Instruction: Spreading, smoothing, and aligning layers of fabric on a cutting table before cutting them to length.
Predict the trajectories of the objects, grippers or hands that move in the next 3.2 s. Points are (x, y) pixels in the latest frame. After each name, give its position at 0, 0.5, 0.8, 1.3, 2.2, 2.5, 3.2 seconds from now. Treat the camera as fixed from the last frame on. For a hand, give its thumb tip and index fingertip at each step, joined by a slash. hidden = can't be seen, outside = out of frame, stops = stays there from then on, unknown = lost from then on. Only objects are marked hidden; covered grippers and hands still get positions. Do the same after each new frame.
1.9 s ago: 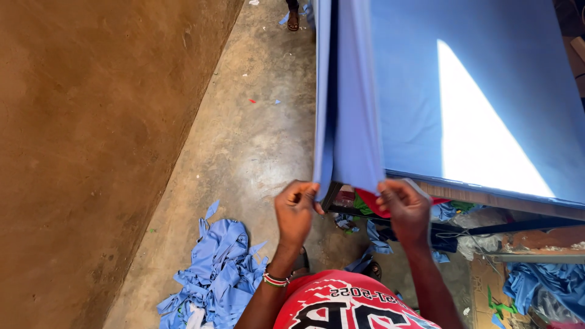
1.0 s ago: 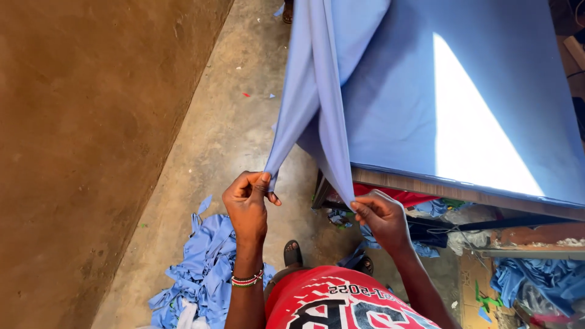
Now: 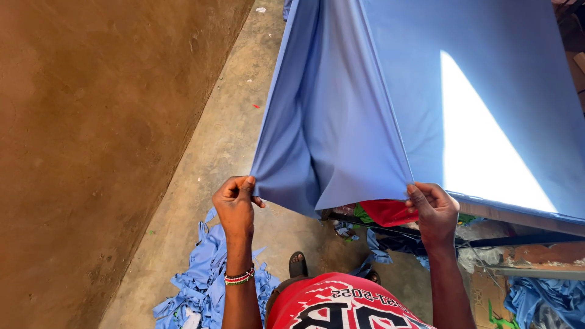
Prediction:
light blue fabric sheet: (331, 105) (323, 108) (335, 106) (327, 103) (303, 103) (300, 110) (293, 112)
left hand: (250, 177)/(255, 179) (256, 176)/(261, 177) (250, 174)/(256, 174) (267, 166)/(273, 169) (312, 171)/(317, 174) (312, 175)/(319, 181) (284, 177)/(290, 188)
right hand: (408, 188)/(410, 186) (399, 180)/(400, 178) (418, 182)/(422, 180) (395, 187)/(396, 185) (318, 186)/(318, 181) (317, 184)/(317, 183) (304, 191)/(299, 185)

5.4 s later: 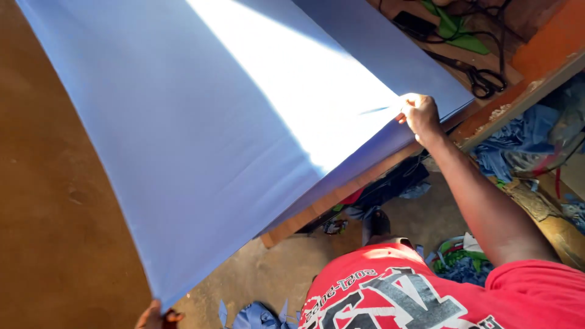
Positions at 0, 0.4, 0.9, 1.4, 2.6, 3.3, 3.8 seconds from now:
light blue fabric sheet: (210, 114) (262, 74) (278, 75) (278, 83) (287, 89) (292, 98) (299, 94)
left hand: (154, 306)/(161, 305) (226, 224)/(227, 228) (230, 215)/(231, 217) (234, 217)/(232, 223) (239, 228)/(240, 229) (263, 184)/(242, 175) (265, 183)/(246, 174)
right hand: (405, 109)/(400, 102) (428, 65)/(427, 67) (436, 77)/(439, 80) (440, 85)/(445, 85) (449, 96)/(458, 92) (453, 92)/(460, 89) (419, 78)/(423, 56)

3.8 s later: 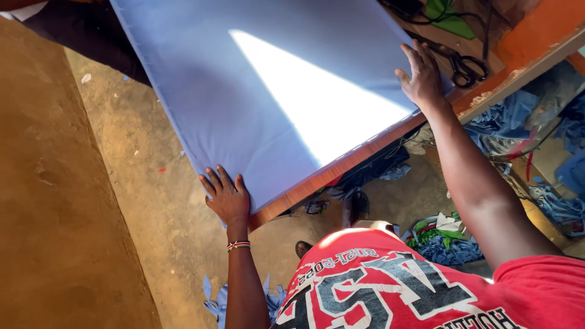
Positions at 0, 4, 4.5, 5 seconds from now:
left hand: (237, 176)/(217, 167) (231, 180)/(231, 194) (227, 183)/(230, 196) (230, 185)/(236, 200)

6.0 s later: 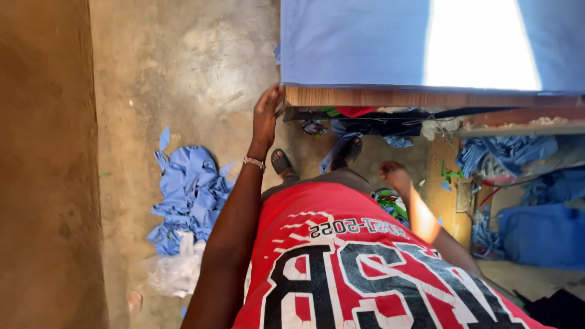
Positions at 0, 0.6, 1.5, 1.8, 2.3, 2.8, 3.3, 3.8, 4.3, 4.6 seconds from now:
light blue fabric sheet: hidden hidden hidden hidden hidden hidden outside (173, 20) (144, 47) (165, 60)
left hand: (275, 96)/(278, 91) (246, 205)/(243, 211) (259, 190)/(251, 180) (248, 209)/(254, 203) (234, 185)/(239, 189) (214, 183)/(219, 189) (132, 68)/(171, 45) (231, 179)/(231, 149) (147, 138)/(167, 145) (101, 198)/(115, 206)
right hand: (384, 168)/(381, 165) (343, 156)/(341, 155) (336, 205)/(335, 206) (339, 190)/(339, 199) (314, 173)/(312, 172) (277, 175)/(281, 173) outside (217, 128)/(234, 95) (241, 146)/(246, 117) (280, 163)/(287, 152)

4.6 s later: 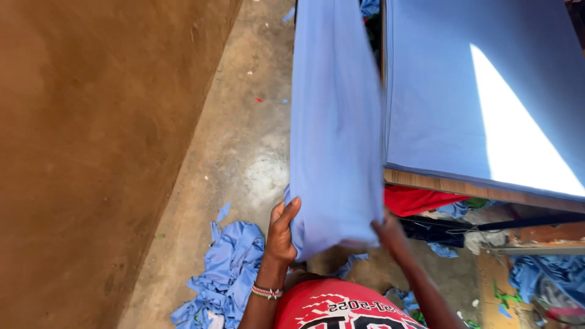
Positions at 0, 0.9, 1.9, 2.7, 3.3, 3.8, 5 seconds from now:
light blue fabric sheet: (335, 128) (347, 174) (364, 185) (356, 145) (354, 140) (383, 110) (359, 157)
left hand: (302, 194)/(304, 204) (236, 232)/(242, 222) (249, 210)/(259, 209) (302, 193)/(300, 192) (319, 206)/(318, 211) (339, 209)/(334, 222) (353, 217)/(357, 224)
right hand: (371, 220)/(374, 214) (414, 291)/(407, 274) (458, 231)/(461, 233) (393, 261)/(393, 267) (385, 232)/(390, 240) (390, 227)/(392, 233) (359, 236)/(360, 238)

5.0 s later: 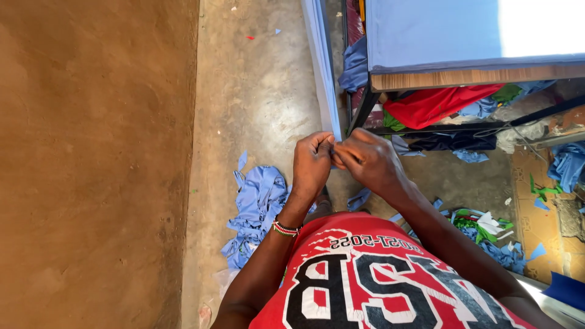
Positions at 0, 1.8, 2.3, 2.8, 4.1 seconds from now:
light blue fabric sheet: (322, 69) (130, 35) outside outside outside
right hand: (337, 151)/(338, 153) (345, 141)/(344, 141) (481, 34)/(484, 45) outside outside

